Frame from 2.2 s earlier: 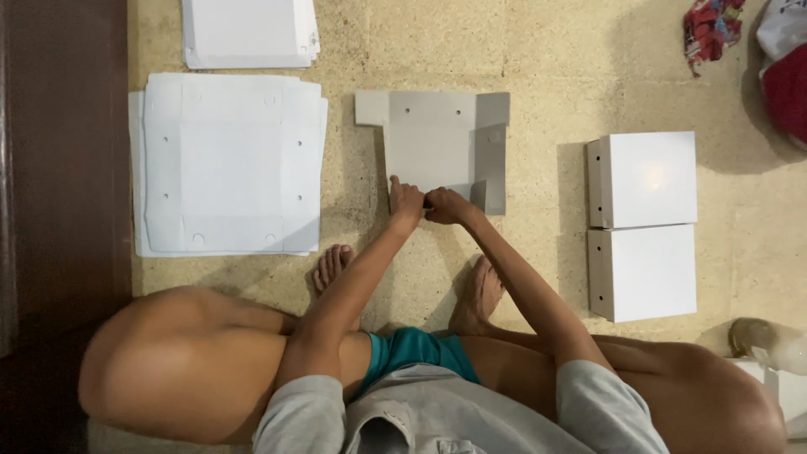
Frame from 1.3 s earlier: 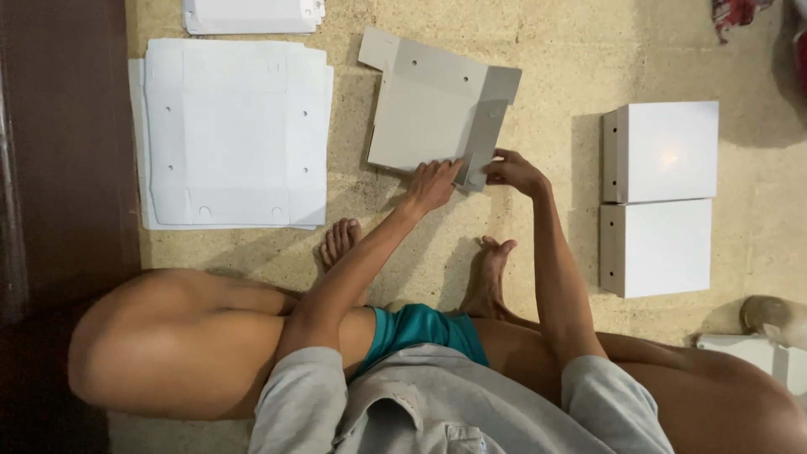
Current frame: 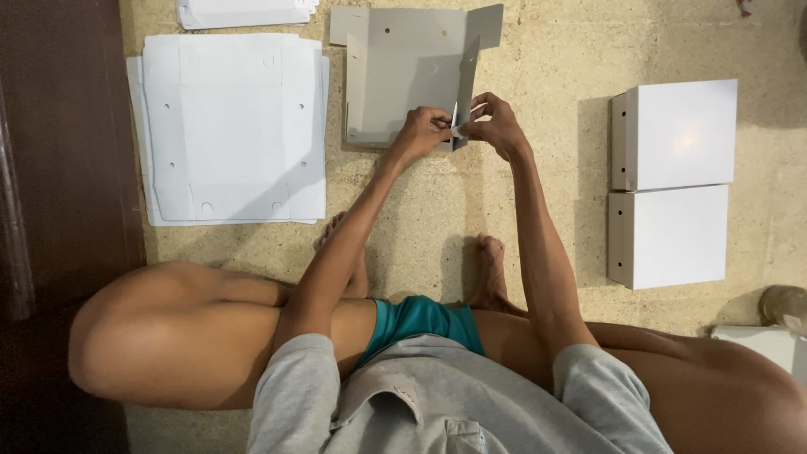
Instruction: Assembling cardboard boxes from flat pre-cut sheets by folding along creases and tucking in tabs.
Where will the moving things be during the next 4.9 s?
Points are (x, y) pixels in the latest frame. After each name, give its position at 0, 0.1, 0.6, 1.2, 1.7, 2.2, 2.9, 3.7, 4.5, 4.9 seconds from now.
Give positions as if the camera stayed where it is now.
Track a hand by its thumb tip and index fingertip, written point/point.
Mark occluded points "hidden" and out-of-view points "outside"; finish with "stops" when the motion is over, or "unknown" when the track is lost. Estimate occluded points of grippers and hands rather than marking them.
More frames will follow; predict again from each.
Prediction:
grey and white cardboard box: (410, 82) (409, 80) (411, 83) (425, 75) (434, 71) (441, 75) (440, 106) (445, 101) stops
left hand: (456, 133)/(454, 121) (456, 134)/(455, 121) (459, 144)/(457, 130) (455, 149)/(452, 143) (455, 151)/(450, 147) (446, 152)/(450, 146) (416, 146)/(415, 155) (408, 146)/(409, 153) stops
right hand: (459, 129)/(468, 107) (459, 130)/(468, 108) (457, 136)/(469, 118) (461, 147)/(468, 131) (460, 140)/(465, 133) (458, 151)/(460, 148) (449, 160)/(443, 152) (452, 159)/(452, 148) (448, 160)/(451, 151) (443, 157)/(448, 146)

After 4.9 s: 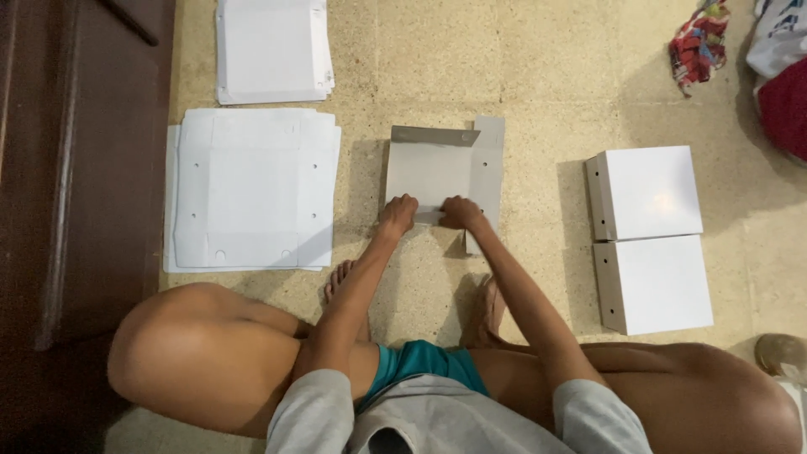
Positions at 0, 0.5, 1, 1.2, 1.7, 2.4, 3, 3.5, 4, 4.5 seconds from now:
left hand: (407, 211)/(408, 216) (408, 213)/(408, 218) (409, 210)/(409, 218) (407, 213)/(407, 221) (408, 182)/(411, 156) (403, 180)/(391, 164) (393, 198)/(365, 194) (410, 230)/(390, 194) (403, 228)/(394, 214) (396, 202)/(384, 200)
right hand: (439, 223)/(442, 214) (425, 224)/(430, 213) (429, 225)/(427, 216) (443, 228)/(446, 220) (418, 206)/(413, 187) (466, 190)/(472, 177) (496, 210)/(508, 194) (481, 230)/(482, 212) (476, 224)/(479, 212) (472, 194)/(478, 194)

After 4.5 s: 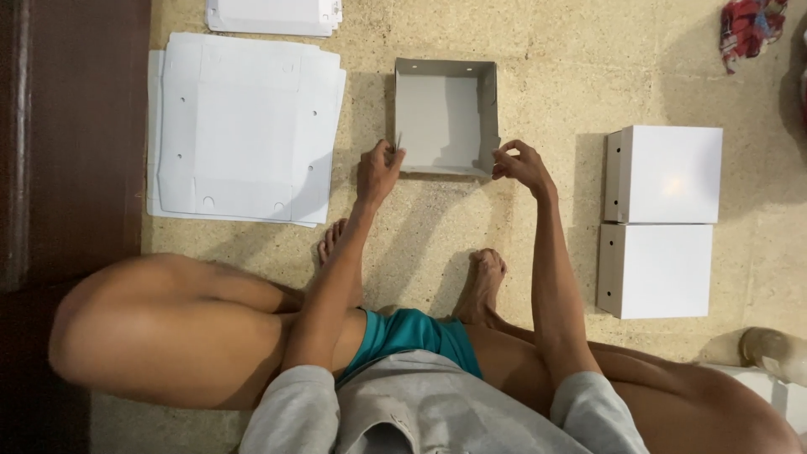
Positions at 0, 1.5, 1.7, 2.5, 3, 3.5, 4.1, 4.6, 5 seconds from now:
left hand: (405, 153)/(392, 149) (399, 152)/(389, 153) (404, 147)/(387, 156) (385, 151)/(382, 163) (387, 158)/(384, 164) (392, 159)/(387, 162) (392, 152)/(386, 160) stops
right hand: (491, 153)/(497, 154) (426, 156)/(438, 128) (391, 191)/(398, 170) (400, 177)/(400, 155) stops

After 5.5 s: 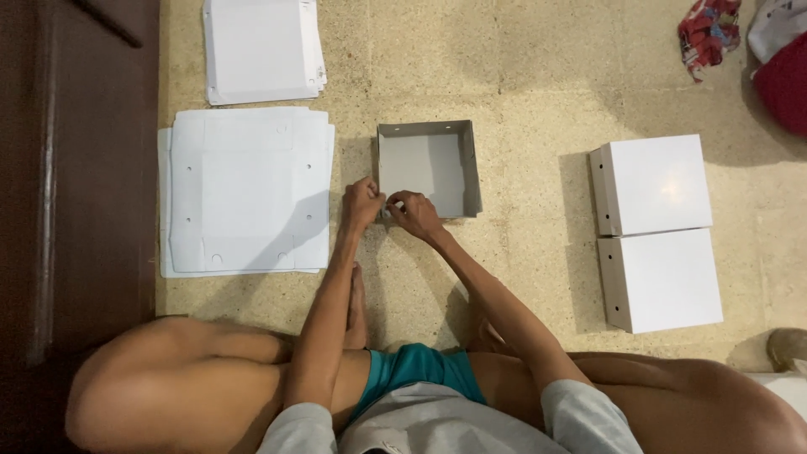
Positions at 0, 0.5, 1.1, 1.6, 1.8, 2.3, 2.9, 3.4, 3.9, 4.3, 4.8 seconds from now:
grey and white cardboard box: (427, 170) (428, 164) (423, 167) (420, 162) (420, 164) (427, 176) (431, 185) (433, 184) (436, 188) stops
left hand: (379, 197)/(376, 196) (393, 207)/(386, 206) (415, 205)/(415, 190) (414, 211)/(417, 217) (413, 208)/(416, 217) (398, 211)/(402, 216) (427, 236)/(430, 208) (414, 223)/(416, 232) stops
right hand: (392, 208)/(391, 203) (397, 223)/(400, 221) (448, 214)/(443, 211) (442, 214)/(440, 211) (440, 216)/(440, 210) (421, 232)/(422, 224) (429, 235)/(432, 226) (457, 223)/(451, 220) (455, 226)/(458, 226) (440, 232)/(440, 229) (441, 233)/(444, 231)

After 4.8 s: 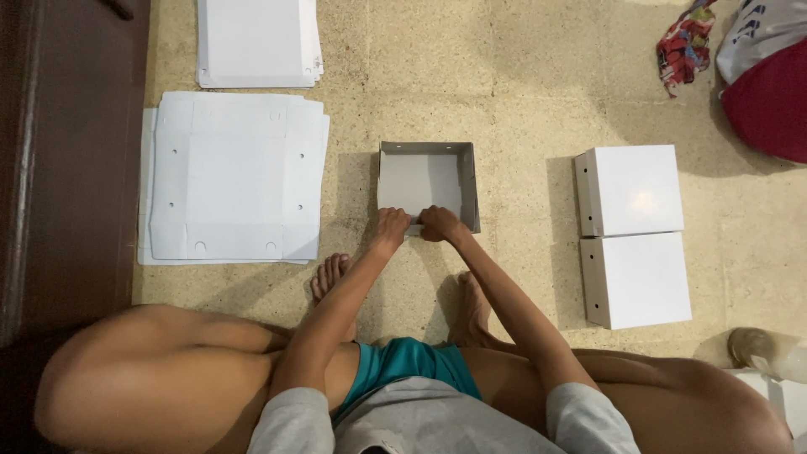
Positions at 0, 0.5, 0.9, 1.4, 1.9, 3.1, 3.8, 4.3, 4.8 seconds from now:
right hand: (427, 230)/(430, 228) (436, 226)/(438, 225) (431, 229)/(434, 228) (416, 234)/(424, 226) (431, 232)/(438, 232) (445, 227)/(446, 228) (439, 225)/(439, 223) (443, 223)/(442, 221) (435, 226)/(436, 226)

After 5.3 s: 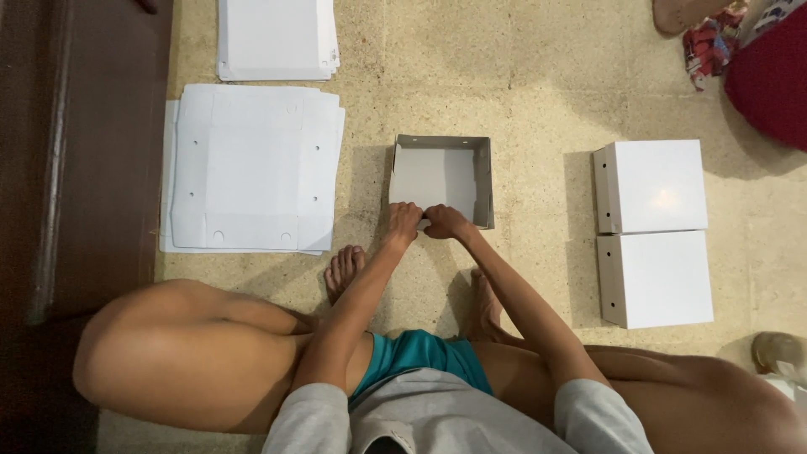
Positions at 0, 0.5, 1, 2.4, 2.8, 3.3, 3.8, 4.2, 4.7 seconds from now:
grey and white cardboard box: (440, 182) (441, 180) (439, 183) (437, 183) (436, 183) (431, 175) (419, 169) (412, 167) (414, 163)
left hand: (412, 226)/(415, 221) (415, 227)/(416, 217) (408, 223)/(417, 221) (408, 222)/(413, 220) (407, 223)/(409, 223) (450, 223)/(460, 196) (446, 219)/(457, 198) (455, 215)/(450, 197) (456, 211)/(453, 203)
right hand: (426, 230)/(428, 222) (429, 230)/(428, 220) (450, 226)/(452, 227) (433, 227)/(433, 224) (455, 232)/(453, 224) (490, 178)/(493, 180) (465, 203)/(463, 208) stops

